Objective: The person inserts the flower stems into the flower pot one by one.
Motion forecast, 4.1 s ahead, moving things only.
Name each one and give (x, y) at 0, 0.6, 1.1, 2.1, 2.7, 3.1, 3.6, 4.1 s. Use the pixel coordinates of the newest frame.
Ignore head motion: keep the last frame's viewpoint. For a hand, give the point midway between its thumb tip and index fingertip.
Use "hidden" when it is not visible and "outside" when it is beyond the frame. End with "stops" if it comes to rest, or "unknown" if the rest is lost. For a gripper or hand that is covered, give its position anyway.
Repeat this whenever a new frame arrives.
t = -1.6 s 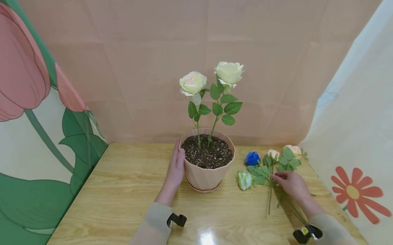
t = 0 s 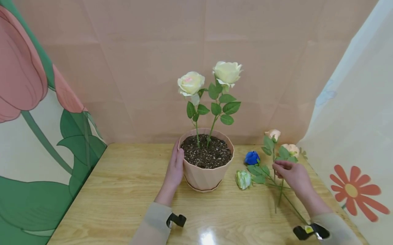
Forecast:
small peach rose with dark stem: (273, 154) (271, 134) (273, 113) (252, 97) (238, 100) (228, 104) (222, 106) (220, 107)
right hand: (280, 163) (275, 145) (272, 128) (248, 111) (237, 113) (230, 119) (225, 122) (222, 124)

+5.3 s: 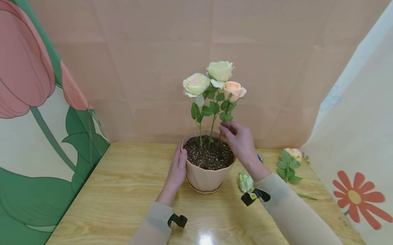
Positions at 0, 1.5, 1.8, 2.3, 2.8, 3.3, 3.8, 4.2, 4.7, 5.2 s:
right hand: (227, 127) (261, 135) (271, 138) (287, 145) (300, 155) (299, 167) (298, 174) (297, 177) (295, 178) (293, 178)

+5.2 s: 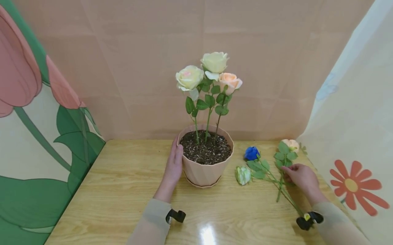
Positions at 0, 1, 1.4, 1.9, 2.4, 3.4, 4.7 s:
large peach rose with green stem: (286, 157) (287, 157) (292, 155) (296, 147) (298, 134) (301, 117) (259, 102)
right hand: (292, 171) (291, 173) (295, 170) (297, 160) (299, 150) (292, 137) (252, 125)

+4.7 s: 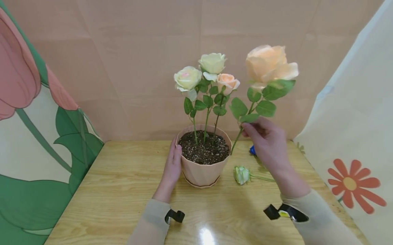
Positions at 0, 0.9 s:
large peach rose with green stem: (254, 102) (215, 98)
right hand: (250, 125) (217, 121)

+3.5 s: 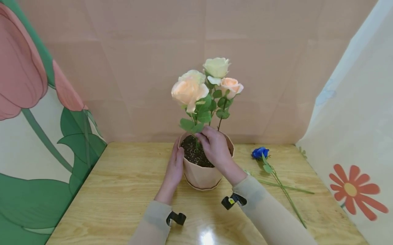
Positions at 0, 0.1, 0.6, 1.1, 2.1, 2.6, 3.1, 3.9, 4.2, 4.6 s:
right hand: (203, 134) (203, 135) (203, 138) (202, 136) (203, 136) (210, 135) (225, 138) (255, 146) (265, 148) (280, 152)

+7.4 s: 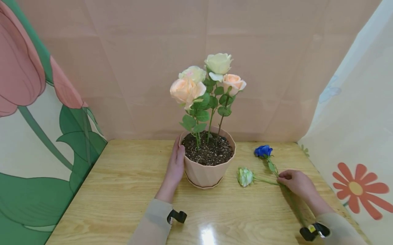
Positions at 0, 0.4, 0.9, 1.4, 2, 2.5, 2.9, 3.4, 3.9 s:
blue rose: (273, 169) (273, 169) (274, 164) (275, 152) (272, 138) (272, 128) (270, 120) (259, 103) (241, 99)
right hand: (286, 177) (287, 177) (288, 173) (284, 163) (280, 151) (278, 145) (273, 137) (259, 123) (242, 114)

